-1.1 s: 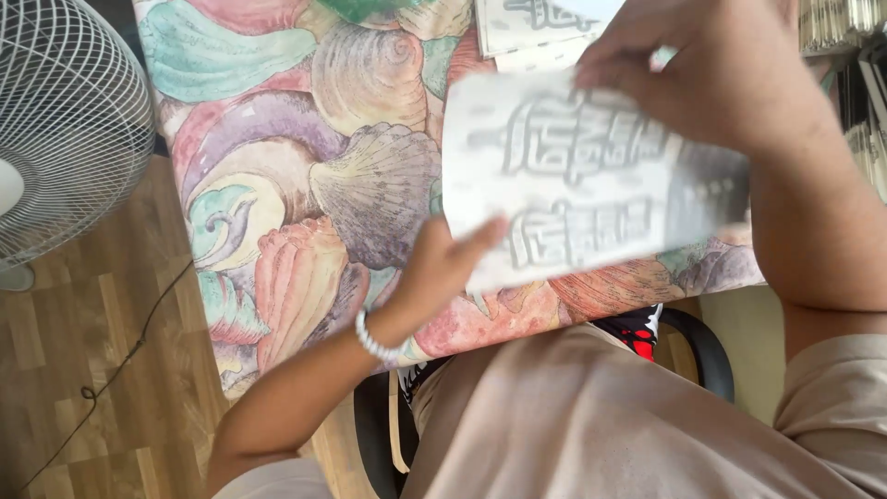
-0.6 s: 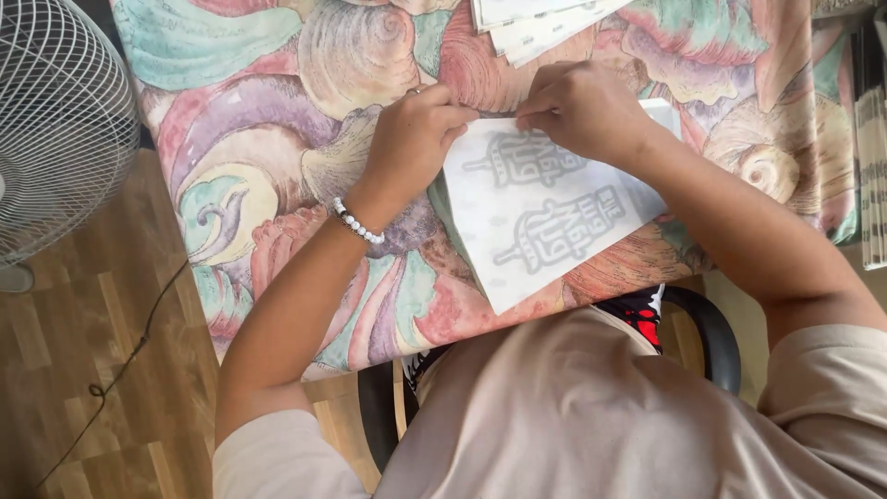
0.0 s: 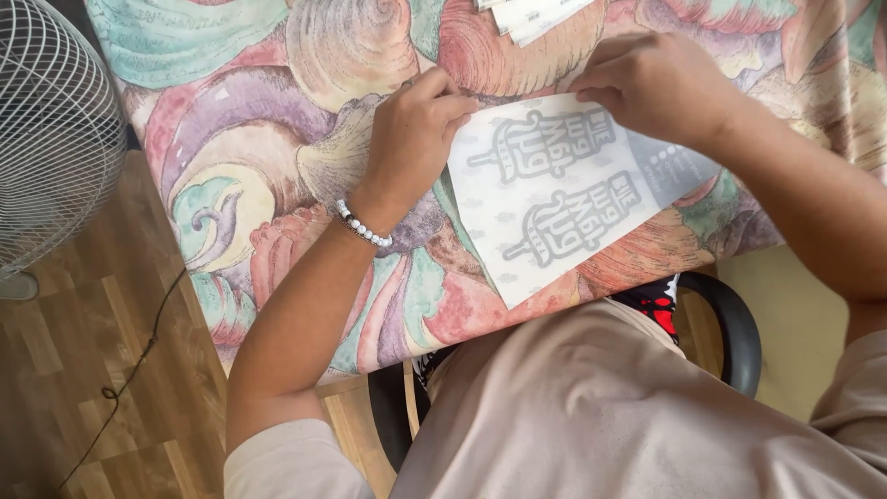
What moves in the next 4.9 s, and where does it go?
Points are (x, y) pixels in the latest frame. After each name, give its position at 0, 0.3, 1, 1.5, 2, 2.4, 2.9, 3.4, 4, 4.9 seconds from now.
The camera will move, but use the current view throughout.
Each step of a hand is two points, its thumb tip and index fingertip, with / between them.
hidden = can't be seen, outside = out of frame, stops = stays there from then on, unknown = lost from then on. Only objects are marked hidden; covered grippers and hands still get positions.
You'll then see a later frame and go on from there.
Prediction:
left hand: (466, 111)/(476, 106) (456, 112)/(476, 99) (458, 118)/(473, 115) (462, 121)/(471, 120) (441, 125)/(449, 120) (484, 131)/(507, 100) (482, 146)/(505, 105) (481, 143)/(515, 101) (489, 142)/(547, 100) (501, 158)/(546, 103)
right hand: (582, 85)/(576, 99) (595, 83)/(572, 94) (596, 101)/(540, 99) (581, 106)/(505, 104) (586, 106)/(505, 104) (582, 109)/(508, 99) (640, 85)/(615, 76) (661, 69)/(634, 63) (678, 93)/(615, 92) (737, 66)/(689, 57)

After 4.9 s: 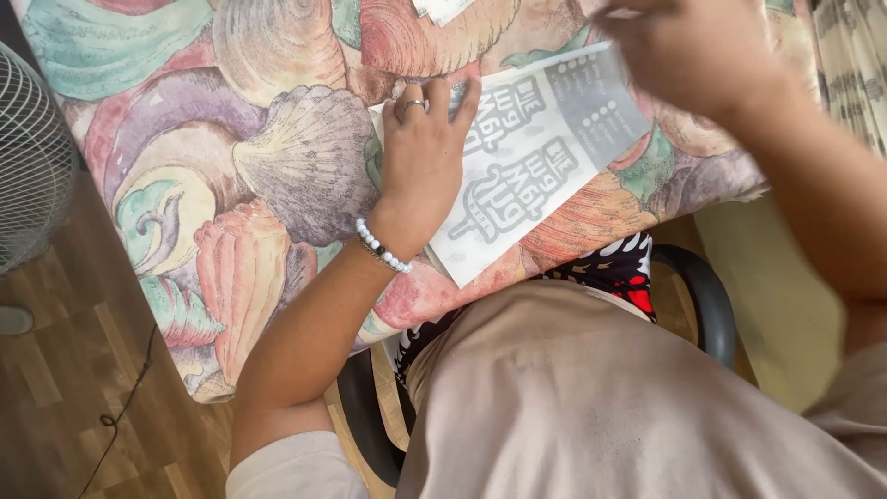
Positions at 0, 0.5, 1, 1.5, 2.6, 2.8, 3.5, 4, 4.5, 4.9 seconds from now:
printed white shawarma paper wrapper: (509, 152) (506, 151) (504, 154) (513, 150) (515, 46) (546, 54) (564, 122) (546, 121) (580, 134) (573, 135)
left hand: (435, 137)/(471, 78) (406, 125)/(434, 86) (409, 124)/(449, 77) (418, 120)/(464, 68) (452, 110)/(453, 90) (472, 116)/(465, 104) (446, 129)/(438, 95) (431, 127)/(434, 103) (458, 192)/(471, 185) (459, 200)/(466, 198)
right hand: (647, 22)/(603, 19) (605, 63)/(576, 59) (540, 73)/(542, 83) (481, 76)/(490, 93) (602, 70)/outside (598, 64)/(602, 61) (519, 68)/(517, 31) (501, 217)/(497, 205) (504, 225)/(503, 205) (500, 195)/(501, 190)

